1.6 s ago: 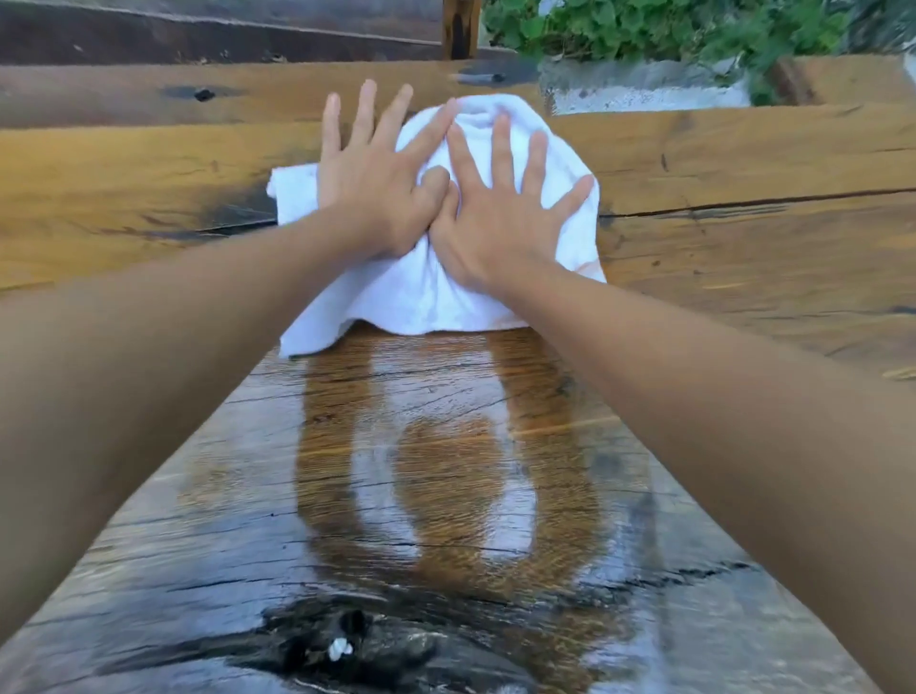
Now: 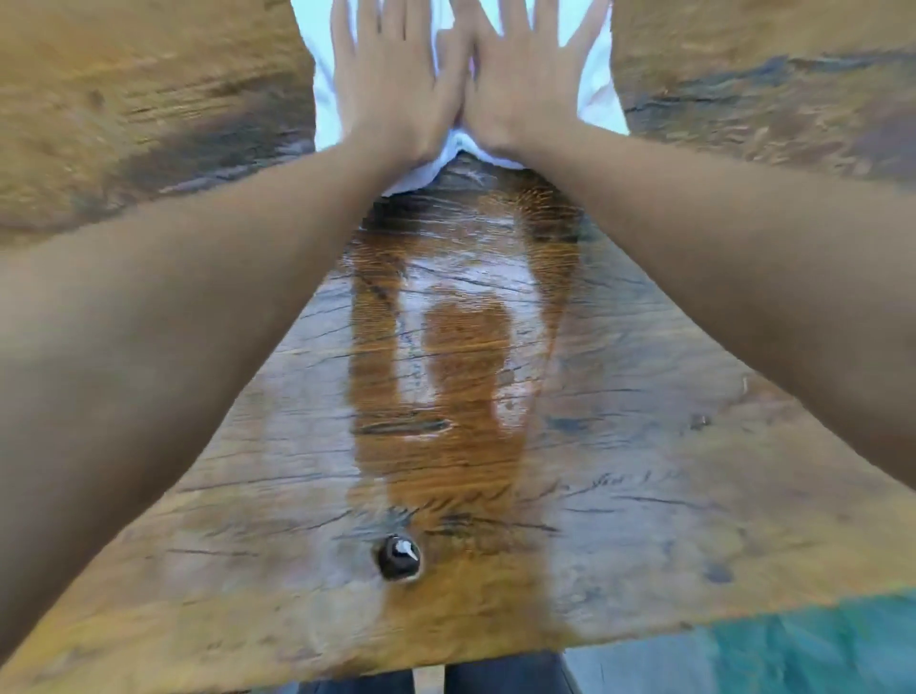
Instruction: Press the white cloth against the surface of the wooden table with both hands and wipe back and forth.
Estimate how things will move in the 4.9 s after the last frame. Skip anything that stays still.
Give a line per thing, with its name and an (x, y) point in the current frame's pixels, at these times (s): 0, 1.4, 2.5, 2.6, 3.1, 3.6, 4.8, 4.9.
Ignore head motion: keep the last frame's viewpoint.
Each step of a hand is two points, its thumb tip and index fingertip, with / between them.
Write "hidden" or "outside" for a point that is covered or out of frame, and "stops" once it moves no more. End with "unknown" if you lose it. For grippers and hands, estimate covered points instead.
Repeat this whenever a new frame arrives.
white cloth: hidden (546, 509) (592, 149) (597, 98) outside outside outside outside

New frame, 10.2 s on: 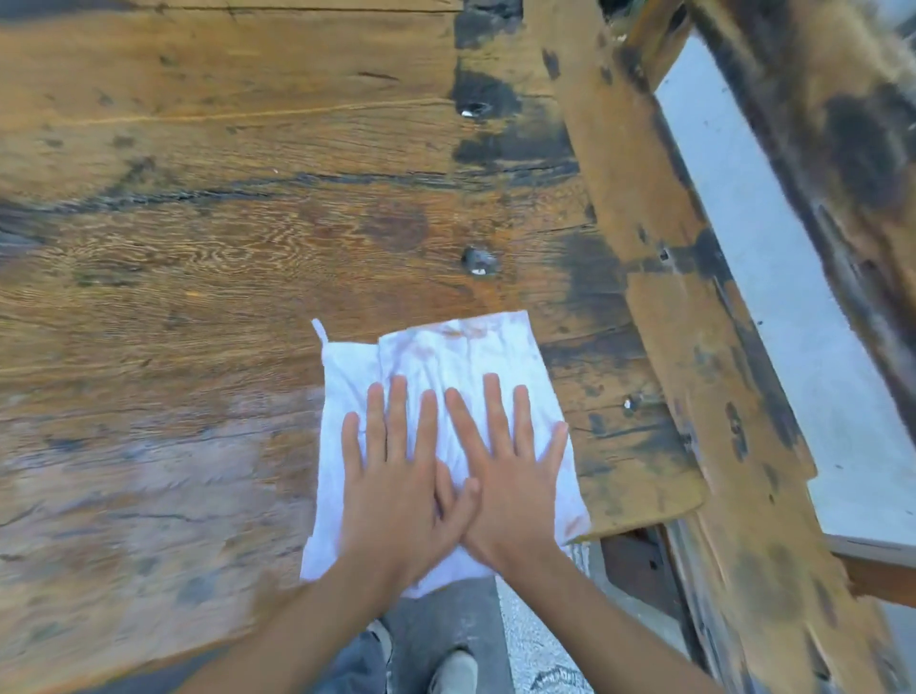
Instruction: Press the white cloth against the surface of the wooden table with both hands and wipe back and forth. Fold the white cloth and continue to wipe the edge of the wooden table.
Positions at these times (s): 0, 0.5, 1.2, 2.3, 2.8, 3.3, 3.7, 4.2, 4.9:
white cloth: hidden hidden hidden hidden hidden hidden (541, 238) (582, 381) (585, 461)

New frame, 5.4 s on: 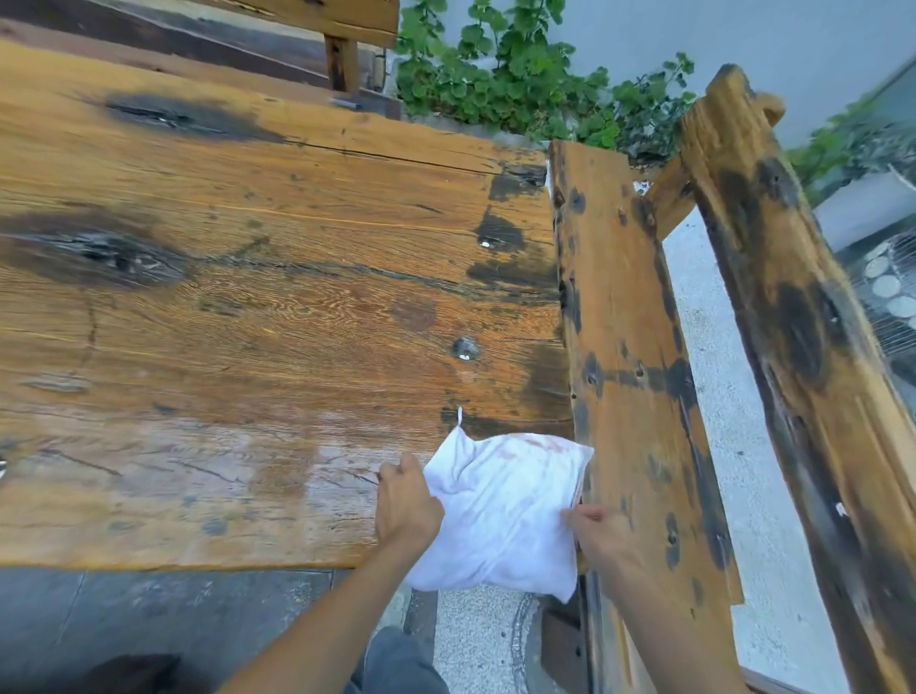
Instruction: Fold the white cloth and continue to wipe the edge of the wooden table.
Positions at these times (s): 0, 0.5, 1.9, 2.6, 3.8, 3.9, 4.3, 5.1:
white cloth: (501, 512) (474, 500) outside outside outside outside outside hidden
left hand: (426, 501)/(418, 477) (387, 453)/(376, 451) outside outside outside outside outside unknown
right hand: (569, 521)/(567, 534) (565, 460)/(568, 470) (44, 325)/(21, 270) outside outside outside outside unknown

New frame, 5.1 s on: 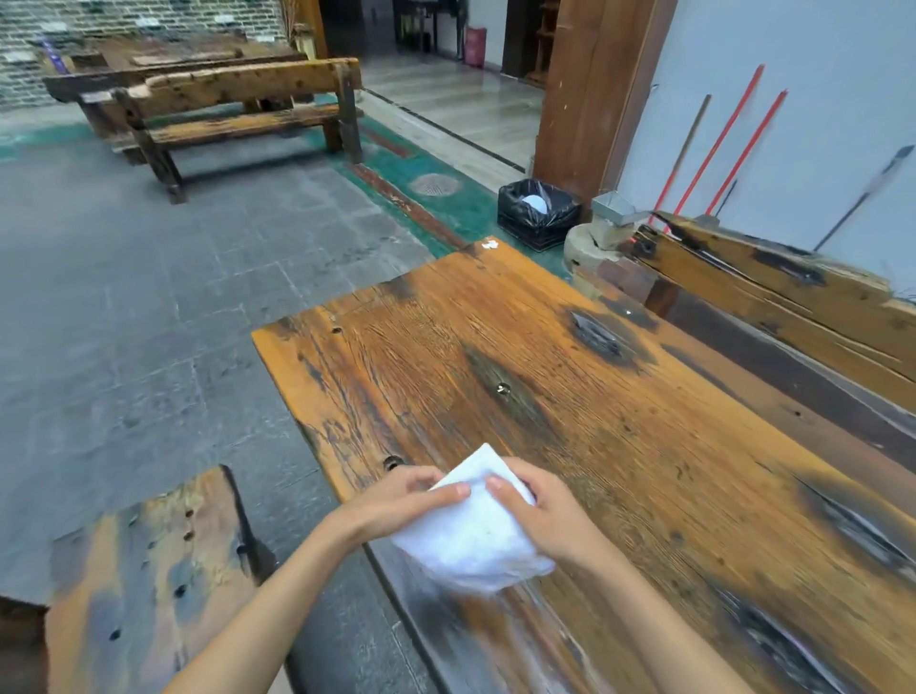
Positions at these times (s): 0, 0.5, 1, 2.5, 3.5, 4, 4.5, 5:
white cloth: (472, 527) (460, 385) (364, 348) (321, 352) (329, 351) (376, 310) (451, 268) (483, 248)
left hand: (470, 483)/(455, 508) (454, 354)/(445, 380) (363, 333)/(367, 342) (322, 327)/(331, 324) (324, 338)/(333, 336) (375, 294)/(383, 287) (451, 256)/(454, 246) (483, 236)/(484, 228)
right hand: (493, 481)/(479, 475) (469, 366)/(470, 378) (388, 327)/(388, 330) (336, 346)/(354, 339) (324, 349)/(339, 341) (379, 307)/(389, 292) (453, 262)/(459, 250) (485, 240)/(490, 230)

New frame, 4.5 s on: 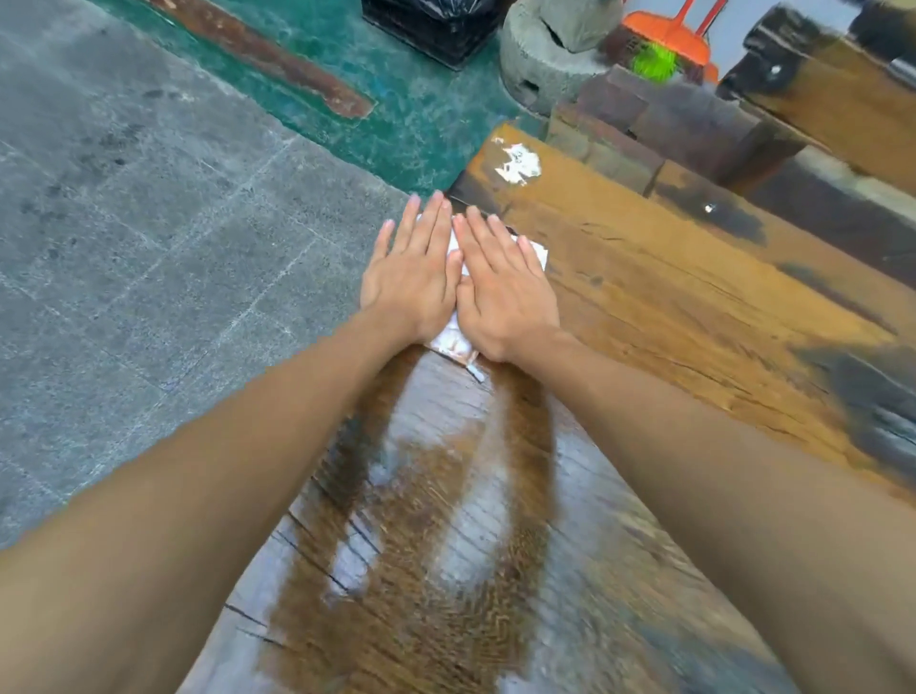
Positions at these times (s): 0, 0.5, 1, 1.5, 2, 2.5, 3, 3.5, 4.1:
white cloth: (461, 286) (499, 170) (515, 300) (568, 433) (615, 232) (601, 259) (532, 473) outside outside
left hand: (451, 250)/(439, 202) (497, 136)/(483, 103) (519, 275)/(516, 226) (580, 403)/(567, 346) (624, 195)/(622, 149) (606, 246)/(597, 190) (534, 455)/(524, 390) outside/(485, 610) outside
right hand: (466, 273)/(465, 219) (509, 151)/(508, 109) (527, 300)/(539, 245) (582, 426)/(586, 364) (633, 211)/(646, 163) (616, 262)/(622, 216) (544, 483)/(553, 418) outside/(548, 667) outside

